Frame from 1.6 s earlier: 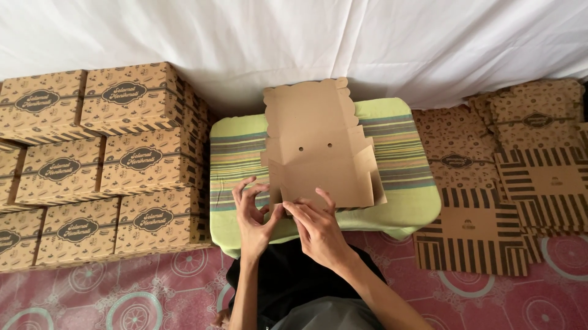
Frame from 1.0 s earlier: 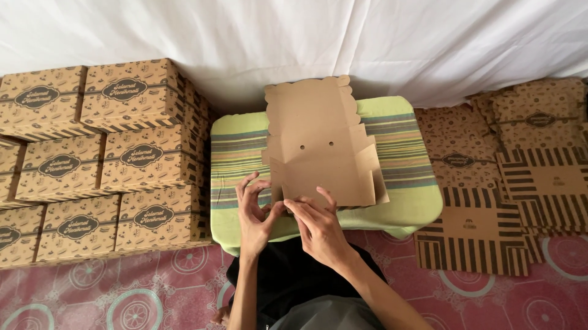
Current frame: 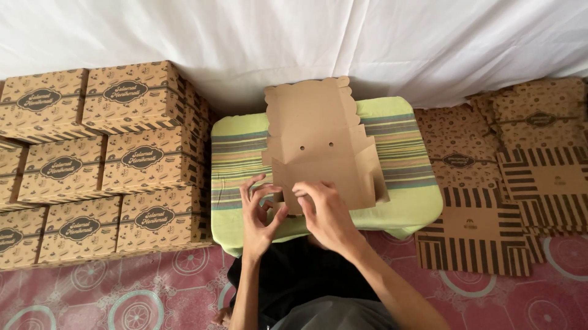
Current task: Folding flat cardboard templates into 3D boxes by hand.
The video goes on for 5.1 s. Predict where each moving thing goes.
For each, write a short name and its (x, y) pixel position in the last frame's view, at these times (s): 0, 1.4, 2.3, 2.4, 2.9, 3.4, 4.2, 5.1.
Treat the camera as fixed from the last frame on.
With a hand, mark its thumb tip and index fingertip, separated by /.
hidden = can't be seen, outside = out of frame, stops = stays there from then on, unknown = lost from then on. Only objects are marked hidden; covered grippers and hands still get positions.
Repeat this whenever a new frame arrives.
left hand: (290, 206)/(281, 190) (292, 206)/(290, 208) (371, 210)/(361, 193) (374, 209)/(364, 192) (373, 205)/(367, 189) (373, 204)/(368, 191) (367, 203)/(372, 201) (369, 194)/(360, 183)
right hand: (302, 200)/(291, 190) (384, 193)/(382, 179) (371, 200)/(364, 188) (372, 199)/(365, 189) (370, 194)/(367, 189) (373, 195)/(368, 190) (374, 192)/(369, 189) (380, 196)/(369, 189)

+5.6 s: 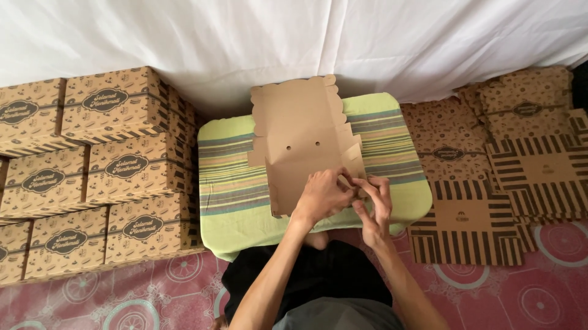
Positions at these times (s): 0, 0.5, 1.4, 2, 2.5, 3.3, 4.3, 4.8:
left hand: (349, 195)/(350, 188) (339, 192)/(350, 187) (265, 176)/(249, 143) (258, 186)/(252, 145) (269, 153)/(267, 140) (270, 143)/(257, 140) (272, 148)/(256, 145) (273, 149)/(256, 144)
right hand: (355, 197)/(353, 179) (355, 199)/(353, 179) (336, 172)/(356, 133) (349, 184)/(351, 140) (331, 159)/(336, 124) (347, 150)/(350, 133) (342, 149)/(341, 140) (344, 149)/(337, 138)

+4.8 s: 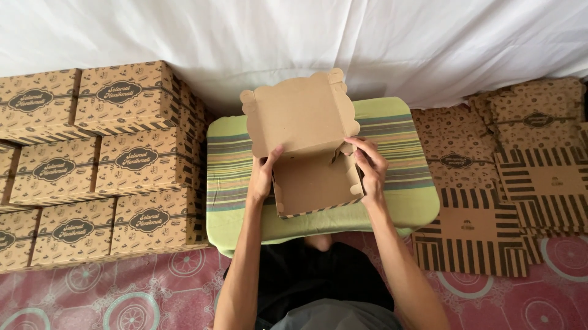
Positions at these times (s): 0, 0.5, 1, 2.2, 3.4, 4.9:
left hand: (285, 148)/(267, 143) (285, 147)/(266, 143) (286, 146)/(267, 141) (340, 158)/(332, 152) (341, 151)/(335, 152) (353, 149)/(346, 155)
right hand: (355, 151)/(348, 140) (357, 151)/(349, 140) (350, 153)/(340, 141) (354, 150)/(347, 141) (359, 152)/(351, 149) (369, 156)/(358, 147)

